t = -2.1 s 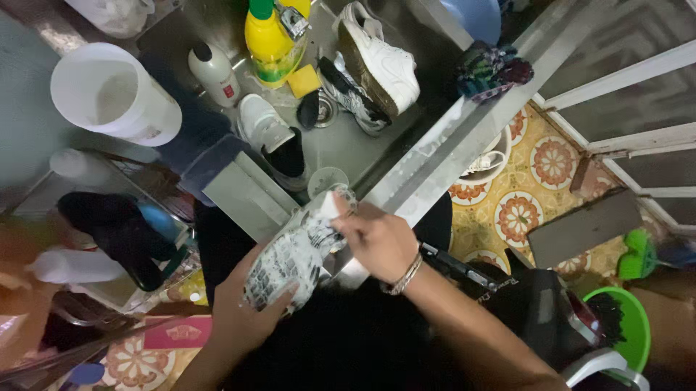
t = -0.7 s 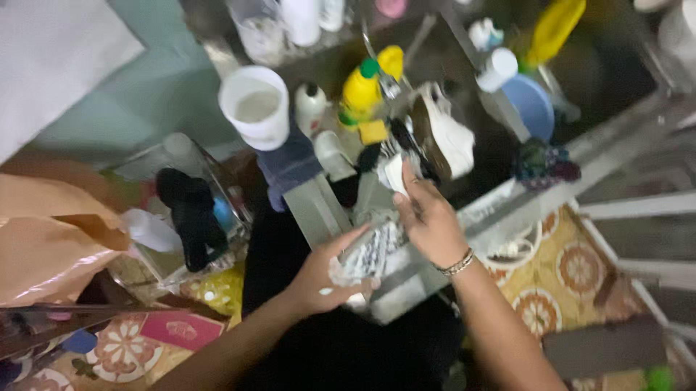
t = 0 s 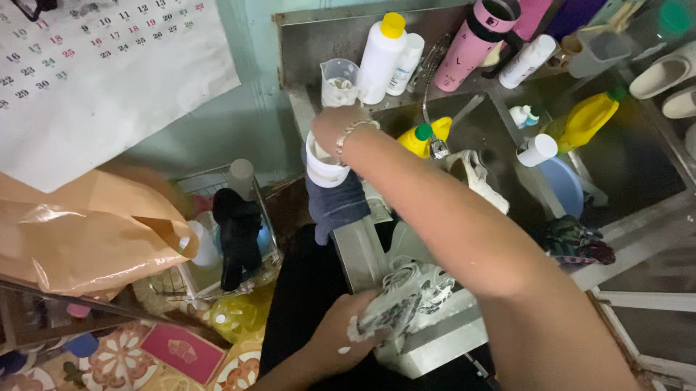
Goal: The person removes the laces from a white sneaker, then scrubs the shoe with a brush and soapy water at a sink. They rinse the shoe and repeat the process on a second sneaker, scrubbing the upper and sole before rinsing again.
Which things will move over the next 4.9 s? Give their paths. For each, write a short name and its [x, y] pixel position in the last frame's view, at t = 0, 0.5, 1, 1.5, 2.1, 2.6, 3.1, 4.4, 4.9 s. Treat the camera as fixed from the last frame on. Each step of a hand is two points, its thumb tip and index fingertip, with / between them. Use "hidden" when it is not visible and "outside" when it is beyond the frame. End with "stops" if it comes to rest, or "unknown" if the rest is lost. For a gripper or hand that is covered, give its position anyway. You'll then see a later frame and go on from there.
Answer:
white New Balance sneaker: [405, 301] [399, 303] [411, 276] [430, 291] [439, 290] [436, 291] [436, 291] [427, 317] [432, 310]
small white scrub brush: [387, 174] [342, 131] [440, 312] [443, 329] [448, 342] [442, 347] [454, 328] [467, 306] [445, 322]
left hand: [384, 336]/[382, 293] [390, 341]/[390, 309] [404, 330]/[415, 293] [423, 334]/[436, 301] [443, 342]/[448, 310] [432, 345]/[443, 312] [431, 350]/[442, 313] [411, 355]/[422, 325] [418, 343]/[418, 321]
right hand: [331, 142]/[331, 137] [359, 150]/[365, 130] [446, 320]/[448, 294] [451, 338]/[462, 335] [456, 350]/[458, 325] [459, 349]/[463, 330] [457, 338]/[458, 321] [471, 320]/[473, 301] [446, 345]/[445, 330]

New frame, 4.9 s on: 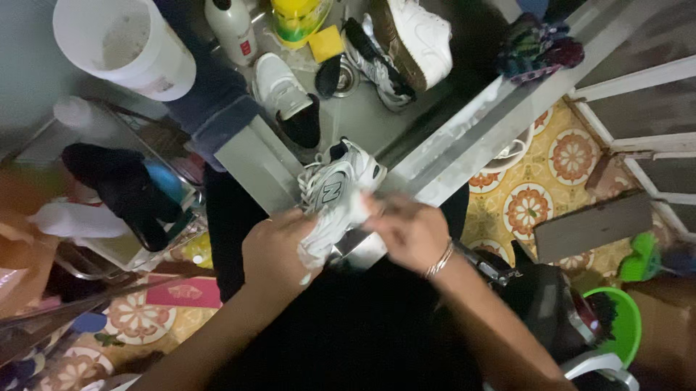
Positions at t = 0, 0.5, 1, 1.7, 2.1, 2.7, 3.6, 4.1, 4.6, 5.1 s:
white New Balance sneaker: [335, 201] [332, 201] [324, 209] [322, 212] [323, 210] [323, 209] [326, 210] [326, 210] [311, 208] [274, 185]
small white scrub brush: [357, 207] [361, 197] [360, 193] [371, 170] [354, 199] [360, 199] [374, 177] [346, 206] [401, 166] [371, 192]
left hand: [324, 242]/[320, 219] [323, 249]/[320, 222] [310, 261]/[306, 233] [304, 265]/[303, 236] [306, 264]/[306, 237] [309, 257]/[309, 233] [305, 260]/[310, 232] [307, 253]/[309, 229] [277, 248]/[287, 221] [326, 213]/[342, 157]
right hand: [363, 230]/[358, 215] [360, 224]/[357, 227] [373, 206]/[367, 201] [380, 193]/[373, 184] [382, 201]/[368, 196] [379, 211]/[368, 206] [385, 201]/[376, 183] [376, 207]/[364, 199] [404, 187]/[405, 174] [377, 209]/[379, 185]

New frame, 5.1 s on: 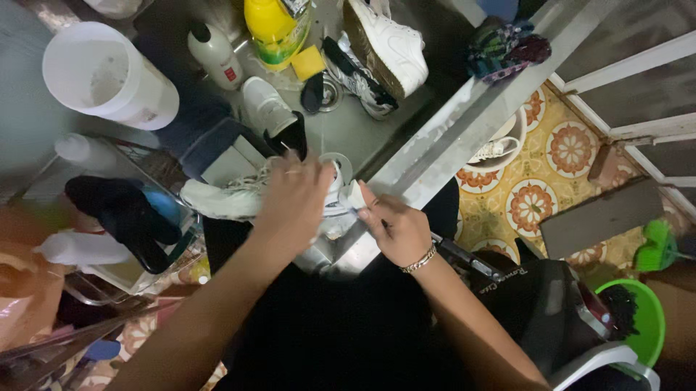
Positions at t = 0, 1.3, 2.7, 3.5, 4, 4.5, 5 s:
white New Balance sneaker: [259, 198] [266, 205] [276, 207] [292, 224] [236, 222] [233, 217] [301, 203]
small white scrub brush: [355, 195] [354, 233] [363, 230] [292, 29] [165, 23] [35, 17] [366, 178]
left hand: [313, 220]/[322, 165] [354, 233]/[369, 176] [359, 229]/[378, 165] [314, 251]/[293, 184] [251, 259]/[200, 190] [255, 244]/[186, 172] [327, 225]/[289, 148]
right hand: [363, 212]/[363, 189] [386, 232]/[373, 219] [396, 228]/[387, 208] [330, 76]/[305, 18] [90, 80]/[101, 70] [101, 23]/[100, 12] [380, 197]/[378, 185]

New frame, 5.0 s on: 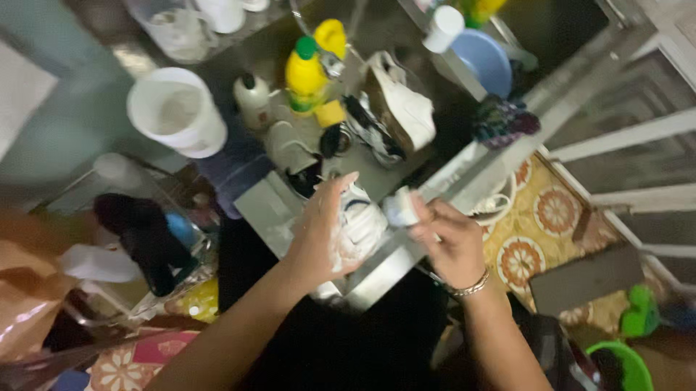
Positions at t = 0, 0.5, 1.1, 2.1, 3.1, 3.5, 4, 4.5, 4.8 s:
white New Balance sneaker: [352, 223] [387, 219] [382, 226] [363, 223] [348, 251] [347, 258] [364, 231] stops
small white scrub brush: [402, 207] [391, 247] [390, 241] [358, 264] [373, 233] [378, 243] [354, 276] [361, 270] [358, 270]
left hand: [369, 244]/[350, 176] [407, 254]/[397, 185] [401, 259]/[392, 195] [371, 272]/[344, 217] [344, 288]/[331, 257] [340, 304]/[331, 264] [358, 280]/[346, 241] [361, 275]/[351, 246] [364, 281]/[351, 239]
right hand: [414, 225]/[413, 214] [422, 246]/[418, 229] [410, 257]/[402, 234] [389, 268]/[378, 262] [384, 252]/[380, 231] [393, 256]/[381, 239] [382, 279]/[369, 259] [390, 269]/[380, 254] [390, 276]/[375, 266]

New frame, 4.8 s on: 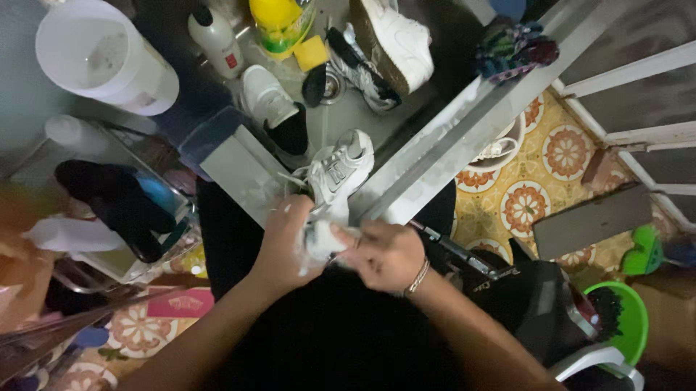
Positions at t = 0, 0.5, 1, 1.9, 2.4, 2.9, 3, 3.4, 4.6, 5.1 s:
white New Balance sneaker: [333, 190] [331, 201] [305, 237] [297, 235] [301, 237] [274, 221] [254, 194] [244, 182] [229, 173] [243, 201]
small white scrub brush: [327, 237] [330, 231] [369, 185] [367, 173] [347, 210] [384, 125] [372, 100] [299, 80] stops
white oval-headed brush with grey bristles: hidden hidden hidden hidden hidden hidden hidden hidden [352, 31] [317, 52]
left hand: [334, 248]/[316, 205] [327, 257]/[316, 207] [282, 298]/[281, 242] [275, 294]/[273, 247] [284, 296]/[280, 240] [252, 270]/[248, 227] [227, 257]/[234, 226] [189, 253]/[204, 221] [227, 208]/[216, 198] [236, 219]/[245, 205]
right hand: [362, 241]/[345, 232] [355, 231]/[346, 212] [372, 214]/[366, 202] [370, 200]/[364, 191] [365, 215]/[355, 207] [386, 151]/[384, 124] [381, 124]/[380, 96] [335, 130]/[340, 112] [385, 63]/[385, 53] [331, 91]/[328, 77]

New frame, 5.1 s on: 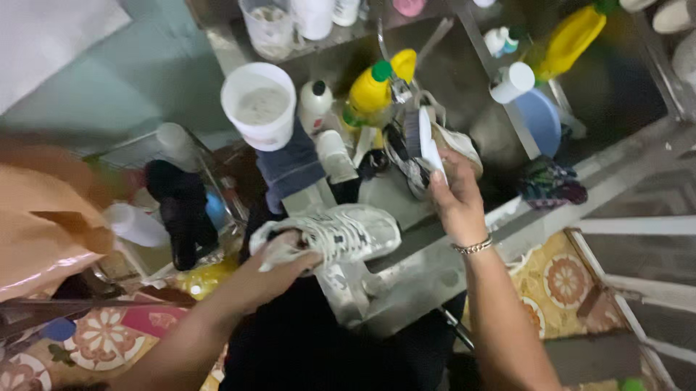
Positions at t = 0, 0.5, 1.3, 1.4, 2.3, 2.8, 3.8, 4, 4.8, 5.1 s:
white New Balance sneaker: [328, 237] [333, 237] [342, 236] [344, 234] [411, 248] [410, 242] [406, 244] [402, 236] [410, 253] [408, 256]
white oval-headed brush with grey bristles: [427, 143] [253, 101] [352, 104] [400, 146] [461, 253] [418, 271] [436, 259] [405, 270] [464, 249] [462, 258]
left hand: [321, 251]/[325, 241] [337, 233]/[336, 232] [328, 218]/[354, 223] [345, 232]/[364, 233] [385, 239]/[420, 239] [368, 232]/[415, 247] [352, 223]/[408, 239] [345, 219]/[391, 235] [378, 228]/[421, 246] [380, 228]/[419, 248]
right hand: [431, 174]/[428, 162] [273, 94]/[282, 91] [385, 135]/[370, 101] [416, 183]/[412, 129] [453, 271]/[460, 261] [437, 280]/[436, 265] [434, 277]/[438, 259] [429, 275]/[438, 254] [443, 269]/[454, 252] [446, 277]/[457, 263]

